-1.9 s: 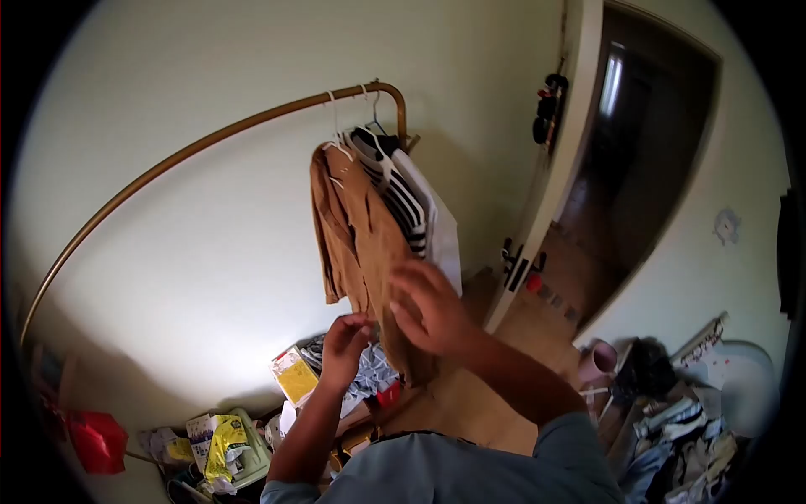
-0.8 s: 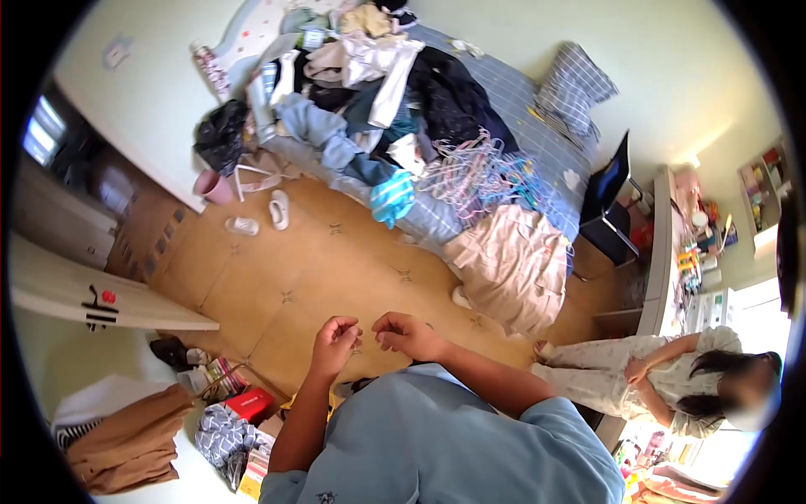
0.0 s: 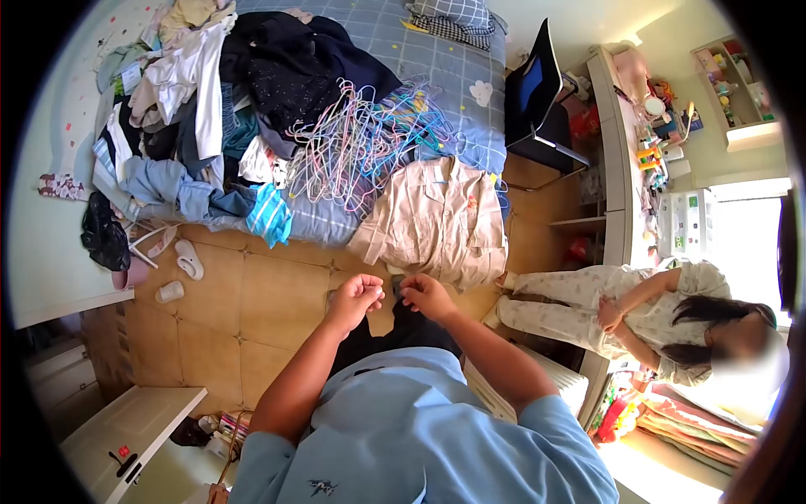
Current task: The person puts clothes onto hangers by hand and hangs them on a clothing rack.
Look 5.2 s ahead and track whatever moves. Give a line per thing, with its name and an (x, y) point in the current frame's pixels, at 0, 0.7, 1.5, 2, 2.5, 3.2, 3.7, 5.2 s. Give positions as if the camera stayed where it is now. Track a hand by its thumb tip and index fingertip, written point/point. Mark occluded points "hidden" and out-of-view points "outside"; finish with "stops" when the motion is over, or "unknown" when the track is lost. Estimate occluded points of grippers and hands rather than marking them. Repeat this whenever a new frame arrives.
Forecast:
beige shirt on hanger: (435, 222) (426, 218) (415, 208) (413, 214) (413, 219) (402, 226) (407, 249) (374, 408)
white top on purple hanger: hidden hidden (466, 181) (453, 207) (482, 215) (470, 215) (472, 250) (370, 446)
colorful tank top on hanger: hidden (481, 125) (481, 125) (481, 125) (481, 125) (459, 203) (464, 217) (405, 458)
left hand: (378, 288)/(380, 284) (434, 245)/(434, 245) (449, 184)/(452, 185) (450, 199)/(454, 201) (459, 197)/(462, 198) (453, 205)/(454, 208) (458, 244)/(459, 247) (330, 437)/(332, 430)
right hand: (405, 291)/(402, 286) (448, 160)/(445, 150) (467, 175)/(463, 174) (468, 182)/(467, 180) (468, 197)/(466, 193) (479, 176)/(481, 168) (505, 196)/(504, 196) (431, 414)/(424, 411)

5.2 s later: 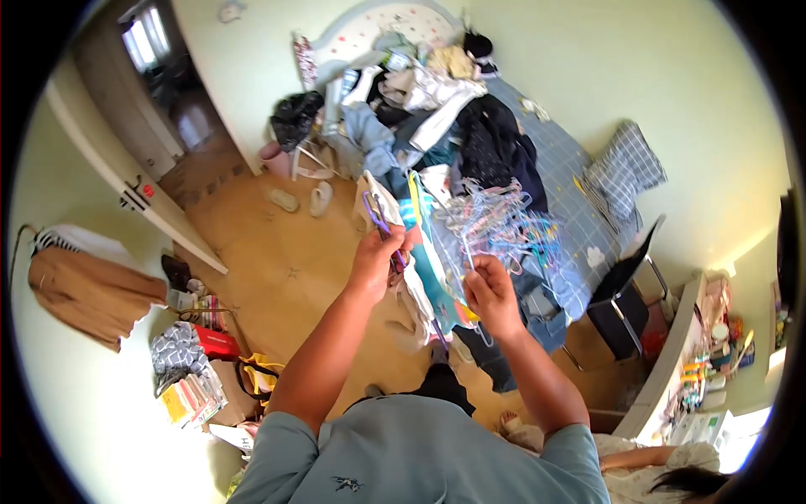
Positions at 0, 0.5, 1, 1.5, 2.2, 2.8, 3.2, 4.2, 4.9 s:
beige shirt on hanger: (405, 296) (283, 307) (193, 351) (140, 355) (89, 299) (67, 317) (62, 318) (56, 297) (59, 298)
white top on purple hanger: (405, 271) (264, 269) (151, 315) (94, 316) (57, 297) (44, 301) (39, 300) (34, 283) (29, 282)
colorful tank top on hanger: (438, 265) (296, 282) (172, 308) (112, 311) (64, 279) (57, 291) (53, 290) hidden hidden
left hand: (401, 231)/(404, 235) (227, 208)/(232, 200) (101, 268)/(110, 268) (82, 305)/(77, 313) (40, 295)/(38, 303) (28, 294)/(26, 300) unknown
right hand: (469, 274)/(468, 266) (234, 243)/(230, 222) (120, 302)/(114, 288) (60, 308)/(62, 303) (31, 281)/(32, 286) unknown

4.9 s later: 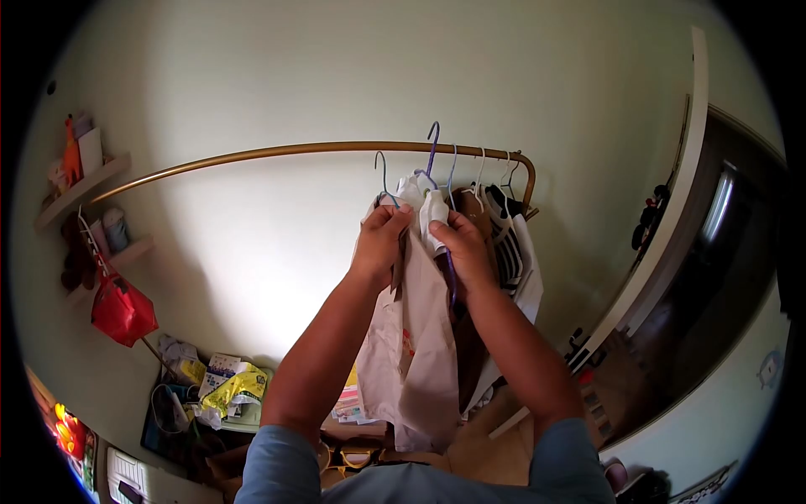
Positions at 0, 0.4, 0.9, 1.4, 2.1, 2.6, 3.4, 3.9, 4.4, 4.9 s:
beige shirt on hanger: (405, 334) (400, 315) (406, 302) (405, 299) (393, 292) (393, 292) (393, 292) (393, 292) (393, 292) hidden
white top on purple hanger: (435, 233) (433, 244) (438, 236) (440, 281) (440, 281) (440, 281) (440, 281) (440, 281) hidden hidden
left hand: (406, 205)/(407, 216) (400, 185)/(407, 192) (413, 178)/(419, 189) (404, 208)/(394, 196) (404, 217)/(393, 184) (408, 213)/(396, 182) (410, 332)/(415, 323) (405, 502)/(416, 498) outside unknown
right hand: (433, 222)/(428, 213) (443, 217)/(441, 212) (437, 233)/(440, 218) (434, 228)/(444, 186) (423, 225)/(420, 193) unknown

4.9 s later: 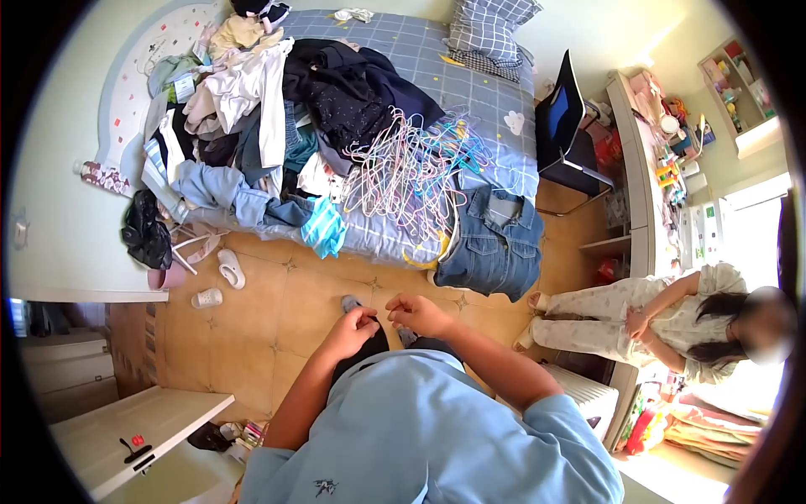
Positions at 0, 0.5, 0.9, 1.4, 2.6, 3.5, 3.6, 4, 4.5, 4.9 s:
white long-sleeved shirt: (249, 86) (249, 86) (249, 86) (249, 86) (224, 70) (262, 96) (259, 94) (246, 92) (219, 79) (205, 84)
gray wire hanger: hidden hidden hidden (376, 162) (290, 82) (272, 63) (265, 60) (241, 69) (229, 84) (226, 72)
left hand: (377, 325)/(377, 315) (317, 261)/(317, 249) (317, 219)/(315, 209) (328, 208)/(327, 204) (252, 148)/(263, 148) (257, 62)/(253, 63) (254, 60)/(249, 60) (234, 57)/(224, 58) (225, 72)/(220, 68) (220, 77)/(215, 70)
right hand: (391, 316)/(387, 310) (343, 245)/(342, 244) (362, 198)/(363, 198) (367, 175)/(371, 176) (273, 115)/(282, 112) (270, 81)/(279, 73) (266, 68)/(275, 67) (251, 72)/(254, 69) (226, 85)/(230, 82) (233, 76)/(234, 76)

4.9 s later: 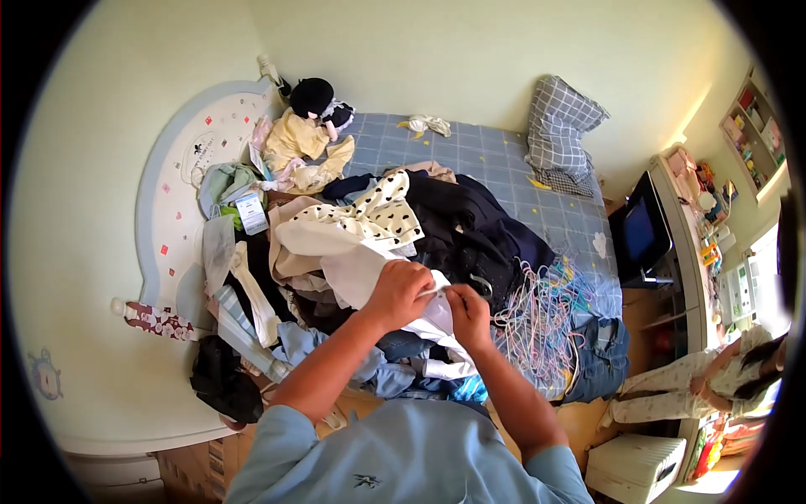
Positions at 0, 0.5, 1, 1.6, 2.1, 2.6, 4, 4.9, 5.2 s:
white long-sleeved shirt: (384, 287) (433, 294) (433, 291) (432, 292) (425, 303) (442, 293) (586, 391) (619, 406) (603, 367)
gray wire hanger: (438, 287) (470, 264) (471, 258) (453, 254) (443, 281) (452, 254) (648, 362) (656, 373) (630, 334)
left hand: (431, 294)/(427, 287) (432, 251)/(424, 246) (424, 243)/(421, 232) (383, 244)/(387, 237) (386, 257)/(392, 248) (413, 253)/(415, 245) (532, 416)/(534, 405) (591, 421)/(587, 408) (584, 389)/(578, 377)
right hand: (450, 295)/(447, 291) (533, 291)/(540, 281) (487, 328)/(491, 319) (514, 312)/(530, 281) (500, 328)/(505, 316) (508, 309)/(512, 292) (661, 372)/(664, 364) (670, 371)/(672, 367) (640, 335)/(640, 331)

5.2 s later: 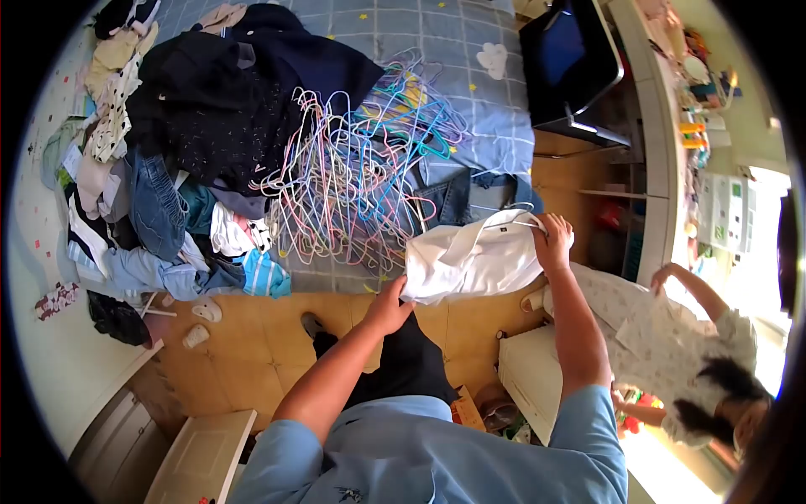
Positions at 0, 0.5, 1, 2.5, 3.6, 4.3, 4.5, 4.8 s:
white long-sleeved shirt: (472, 261) (461, 233) stops
pale blue wire hanger: hidden (326, 166) (298, 170) (136, 158) (178, 171) (113, 193) (82, 194) (70, 223)
cream shorts with black hearts: (116, 111) (116, 111) (116, 111) (113, 120) (159, 185) (165, 188) (139, 193) (116, 222)
left hand: (413, 303)/(406, 278) (344, 214)/(328, 207) (308, 216)/(300, 215) (111, 141)/(116, 149) (121, 175)/(113, 166) (111, 156)/(109, 157) (88, 166)/(86, 163) (60, 200)/(58, 196)
right hand: (535, 227)/(537, 220) (462, 209)/(461, 192) (414, 238)/(410, 229) (139, 211)/(144, 207) (178, 218)/(190, 220) (121, 223)/(128, 213) (92, 220)/(96, 209) (71, 262)/(75, 248)

